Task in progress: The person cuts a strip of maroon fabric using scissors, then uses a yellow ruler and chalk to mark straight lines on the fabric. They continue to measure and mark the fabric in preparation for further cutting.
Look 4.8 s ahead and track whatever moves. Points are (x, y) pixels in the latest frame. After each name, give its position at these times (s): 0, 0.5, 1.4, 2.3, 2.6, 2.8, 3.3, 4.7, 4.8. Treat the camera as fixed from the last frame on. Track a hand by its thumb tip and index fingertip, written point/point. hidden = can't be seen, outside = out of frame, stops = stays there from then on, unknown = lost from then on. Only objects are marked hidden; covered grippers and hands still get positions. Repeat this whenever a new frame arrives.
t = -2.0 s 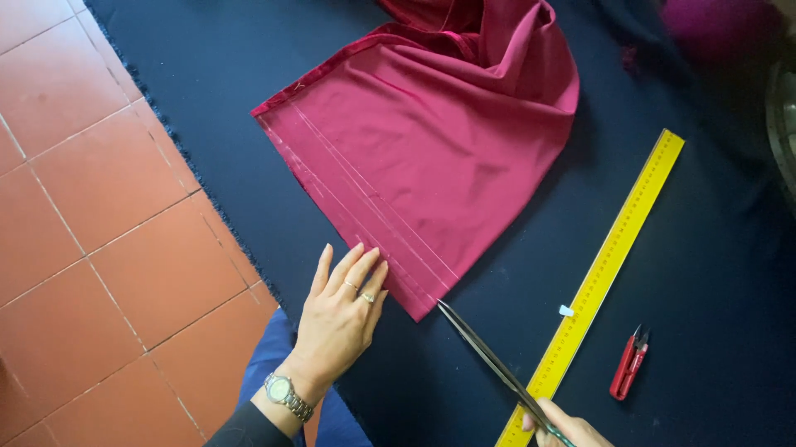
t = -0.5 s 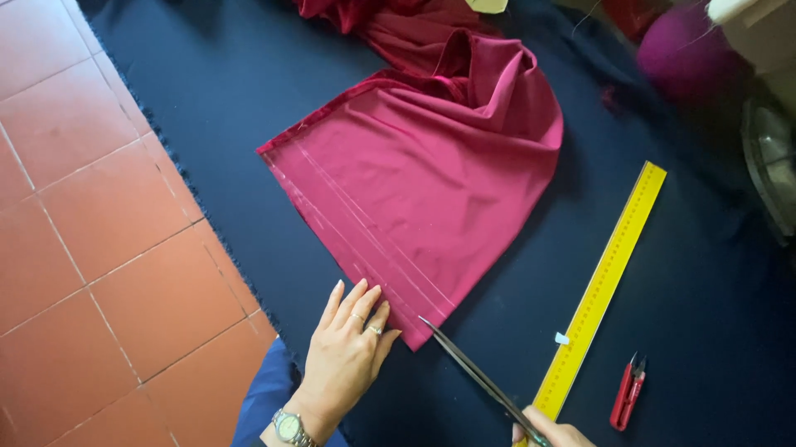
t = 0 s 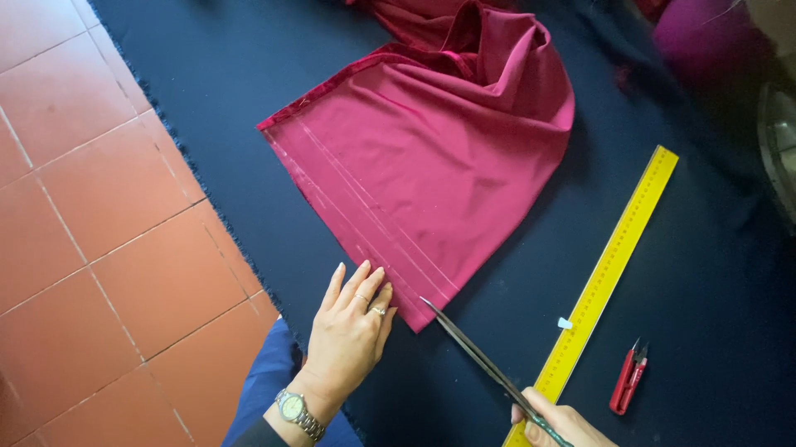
large green-handled scissors: (495, 374) (500, 375) (506, 381) (480, 358) (470, 346) (457, 333) (456, 333) (402, 272) (395, 265)
narrow maroon fabric strip: hidden hidden (345, 247) (340, 237) (337, 235) (337, 234) (334, 234) (325, 214) (324, 213)
left hand: (395, 307)/(391, 287) (407, 341)/(397, 332) (414, 328)/(407, 329) (413, 329)/(408, 326) (414, 330)/(407, 327) (411, 330)/(407, 325) (407, 326)/(403, 326) (317, 207)/(318, 219) (317, 207)/(318, 219)
right hand: (522, 399)/(503, 421) (516, 413)/(519, 399) (515, 418)/(511, 416) (482, 381)/(498, 376) (472, 370)/(474, 368) (467, 367)/(465, 361) (462, 352)/(461, 342) (426, 313)/(401, 294) (436, 283)/(394, 282)

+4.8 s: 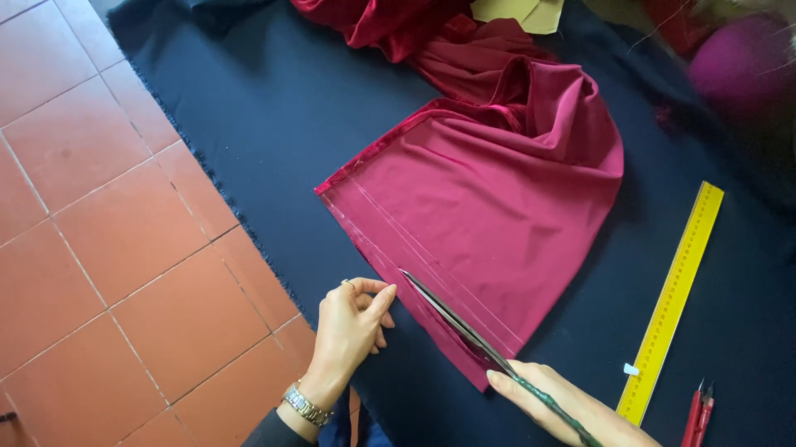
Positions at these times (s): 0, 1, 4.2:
large green-handled scissors: (494, 356) (470, 326) (401, 268)
narrow maroon fabric strip: (405, 296) (403, 288) (366, 261)
left hand: (395, 287)/(393, 296) (323, 223)/(325, 230) (314, 175)/(324, 165)
right hand: (542, 376)/(497, 376) (492, 366)/(466, 344) (422, 311)/(408, 284)

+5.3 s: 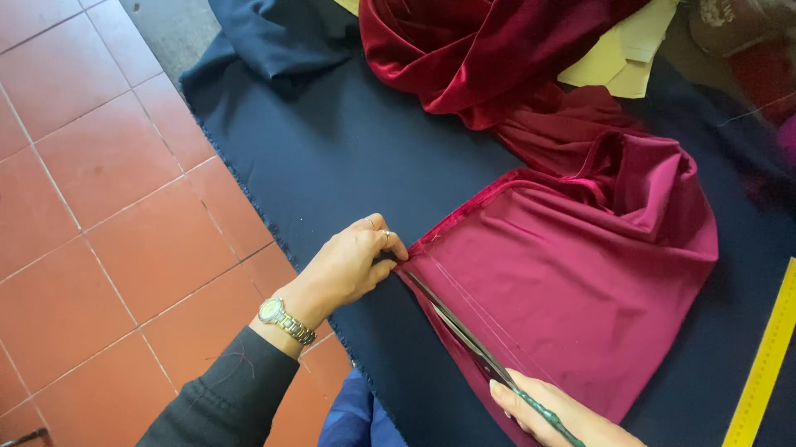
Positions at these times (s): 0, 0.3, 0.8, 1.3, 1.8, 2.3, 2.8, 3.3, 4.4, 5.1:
large green-handled scissors: (491, 361) (488, 361) (486, 359) (482, 356) (488, 355) (488, 359) (488, 359) (470, 335) stops
left hand: (388, 264)/(402, 261) (389, 266)/(402, 263) (389, 261)/(402, 263) (371, 255)/(377, 267) (403, 264)/(399, 272) (401, 267)/(397, 277) (399, 265)/(399, 276) (402, 267)/(402, 282) (395, 265)/(397, 275) (400, 267)/(401, 275)
right hand: (537, 411)/(502, 382) (520, 431)/(490, 387) (520, 443)/(486, 391) (483, 384)/(508, 408) (494, 390)/(493, 390) (488, 387)/(499, 411) (493, 388)/(493, 371) (467, 356)/(461, 375) (463, 355)/(486, 382) (462, 354)/(486, 381)

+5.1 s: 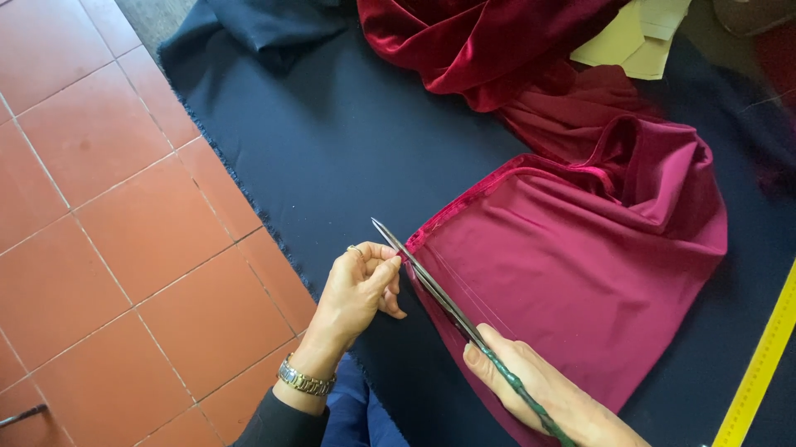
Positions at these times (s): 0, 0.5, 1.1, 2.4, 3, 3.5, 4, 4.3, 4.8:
large green-handled scissors: (468, 327) (463, 323) (461, 333) outside outside outside stops
yellow ruler: (760, 366) (760, 366) (760, 366) (760, 366) (760, 366) (760, 366) (760, 366) (760, 366) outside
narrow maroon fabric strip: (454, 348) (451, 345) (451, 344) (489, 387) (489, 387) (487, 387) outside outside outside
left hand: (400, 255)/(401, 262) (398, 256)/(398, 268) (391, 268)/(392, 275) (454, 273)/(435, 258) (460, 293)/(447, 270) (491, 400)/(491, 390) outside outside outside
right hand: (462, 345)/(486, 372) (459, 340)/(488, 363) (465, 363)/(500, 376) outside outside outside outside outside outside

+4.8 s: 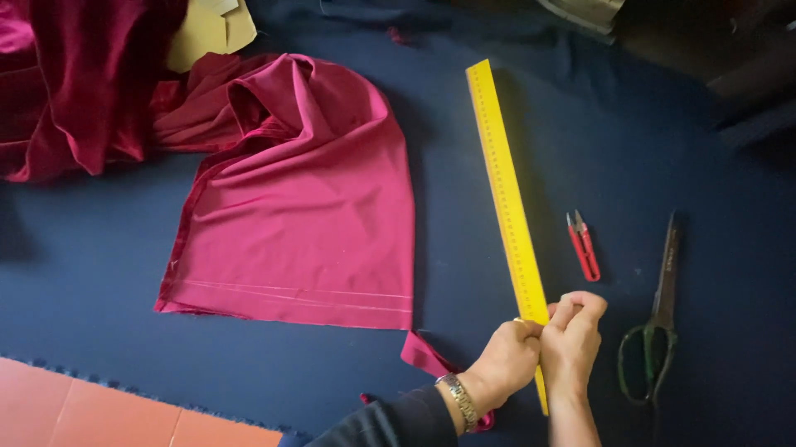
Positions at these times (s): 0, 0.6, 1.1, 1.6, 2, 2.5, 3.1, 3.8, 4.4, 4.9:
yellow ruler: (516, 236) (510, 218) (186, 193) (121, 311) (200, 250) (241, 249) (251, 269) (250, 270) (252, 270) (245, 268)
small white tailor's chalk: (568, 306) (580, 313) (328, 305) (405, 338) (462, 362) (445, 355) (466, 356) (412, 341) (407, 332) (407, 312)
narrow maroon fabric strip: (445, 375) (445, 375) (445, 375) (445, 375) (445, 375) (416, 389) (456, 384) stops
left hand: (534, 342)/(556, 343) (483, 382)/(534, 334) (207, 403)/(265, 338) (177, 394)/(196, 329) (225, 264)/(214, 247) (255, 259)/(284, 238) (258, 273)/(286, 255) (262, 274)/(292, 257) stops
right hand: (566, 304)/(571, 302) (566, 315)/(568, 316) (295, 307)/(300, 311) (330, 349)/(327, 351) (464, 362)/(454, 365) (442, 353)/(437, 345) (456, 359)/(459, 351) (400, 340)/(405, 336) (399, 331)/(390, 332) (394, 309)/(383, 309)

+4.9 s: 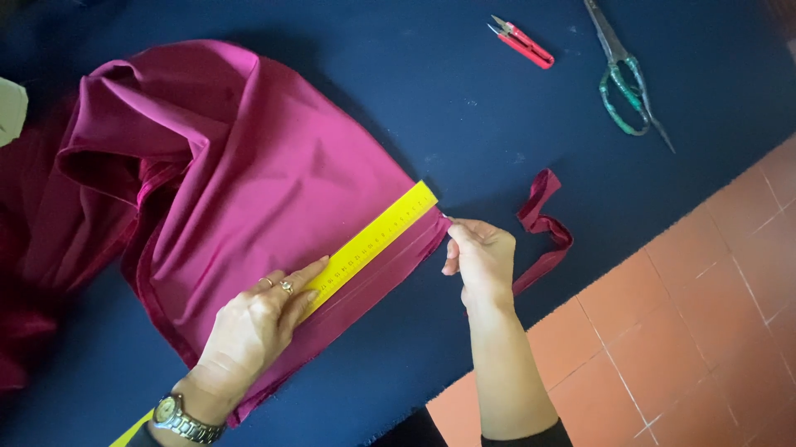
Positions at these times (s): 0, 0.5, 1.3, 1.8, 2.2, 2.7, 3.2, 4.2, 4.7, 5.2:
yellow ruler: (280, 317) (274, 319) (266, 321) (270, 318) (268, 317) stops
right hand: (448, 220)/(439, 229) (441, 211)/(429, 222) (435, 211)/(428, 217) (439, 211)/(429, 216) (435, 214)/(427, 221) (430, 217)/(427, 228) (435, 216)/(428, 221) (422, 234)/(420, 241) (405, 239)/(402, 250) (394, 244)/(392, 257)

